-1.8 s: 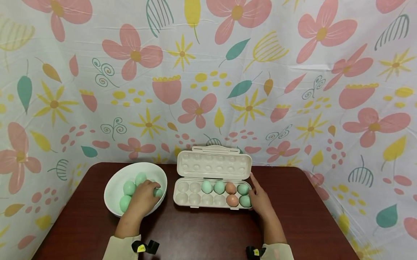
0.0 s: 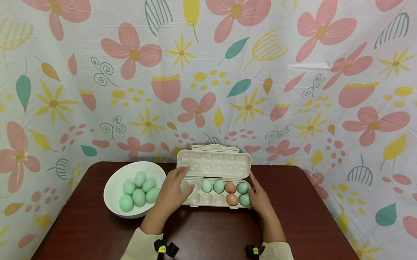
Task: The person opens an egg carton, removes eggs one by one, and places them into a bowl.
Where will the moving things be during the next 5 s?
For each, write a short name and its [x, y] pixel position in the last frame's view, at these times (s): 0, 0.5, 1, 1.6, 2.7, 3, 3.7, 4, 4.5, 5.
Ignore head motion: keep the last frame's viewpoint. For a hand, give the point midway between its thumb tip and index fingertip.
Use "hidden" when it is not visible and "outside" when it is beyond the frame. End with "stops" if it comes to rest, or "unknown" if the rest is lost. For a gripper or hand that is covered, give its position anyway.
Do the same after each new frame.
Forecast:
mint green egg: [207, 186] [207, 186] [207, 186] [207, 187] [207, 187] [207, 187] [207, 186] [205, 185] [198, 182] [186, 181]
left hand: [198, 176] [213, 181] [216, 182] [216, 185] [215, 187] [215, 187] [215, 186] [214, 185] [207, 182] [196, 181]

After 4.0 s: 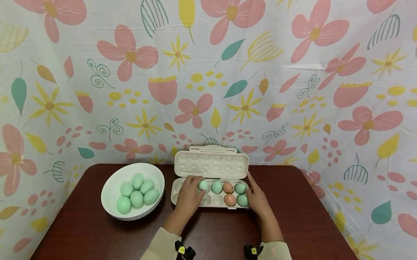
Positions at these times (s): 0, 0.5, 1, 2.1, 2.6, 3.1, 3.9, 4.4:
mint green egg: [203, 186] [196, 183] [184, 182] [158, 180] [151, 186] [151, 194] [150, 197] [149, 198]
left hand: [212, 186] [205, 183] [193, 182] [166, 180] [159, 185] [159, 193] [159, 198] [159, 199]

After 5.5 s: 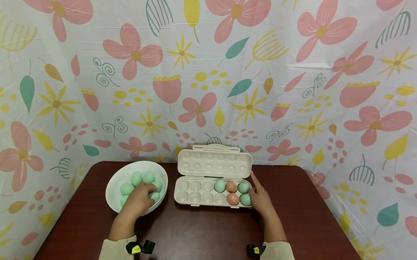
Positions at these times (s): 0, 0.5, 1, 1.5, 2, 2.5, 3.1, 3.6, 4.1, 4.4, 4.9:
left hand: [161, 197] [165, 185] [178, 177] [196, 178] [209, 180] [221, 181] [229, 183] stops

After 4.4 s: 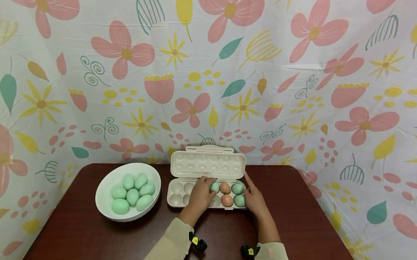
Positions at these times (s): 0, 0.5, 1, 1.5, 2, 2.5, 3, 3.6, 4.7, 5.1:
mint green egg: [214, 187] [212, 185] [207, 184] [200, 184] [184, 183] [164, 184] [147, 188] [132, 193] [131, 205] [131, 205]
left hand: [223, 186] [222, 184] [216, 184] [210, 184] [194, 182] [173, 182] [156, 185] [143, 192] [141, 205] [140, 205]

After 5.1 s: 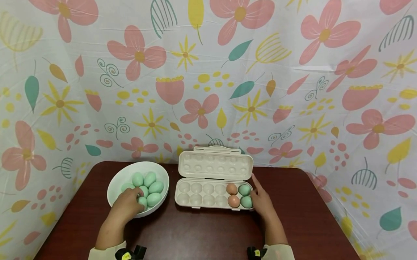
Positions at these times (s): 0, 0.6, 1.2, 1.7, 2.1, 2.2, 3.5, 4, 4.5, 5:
left hand: [149, 203] [150, 203] [152, 201] [159, 187] [177, 184] [181, 185] [227, 198] [239, 197] [242, 198] [245, 199]

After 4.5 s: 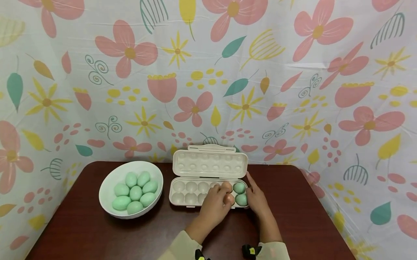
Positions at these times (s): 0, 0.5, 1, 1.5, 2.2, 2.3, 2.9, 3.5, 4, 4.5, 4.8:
brown egg: [229, 199] [229, 200] [229, 199] [229, 198] [224, 190] [222, 189] [205, 180] [183, 174] [164, 171] [151, 176] [152, 180]
left hand: [237, 196] [239, 197] [240, 197] [239, 196] [234, 189] [233, 188] [215, 180] [193, 174] [173, 169] [159, 173] [160, 178]

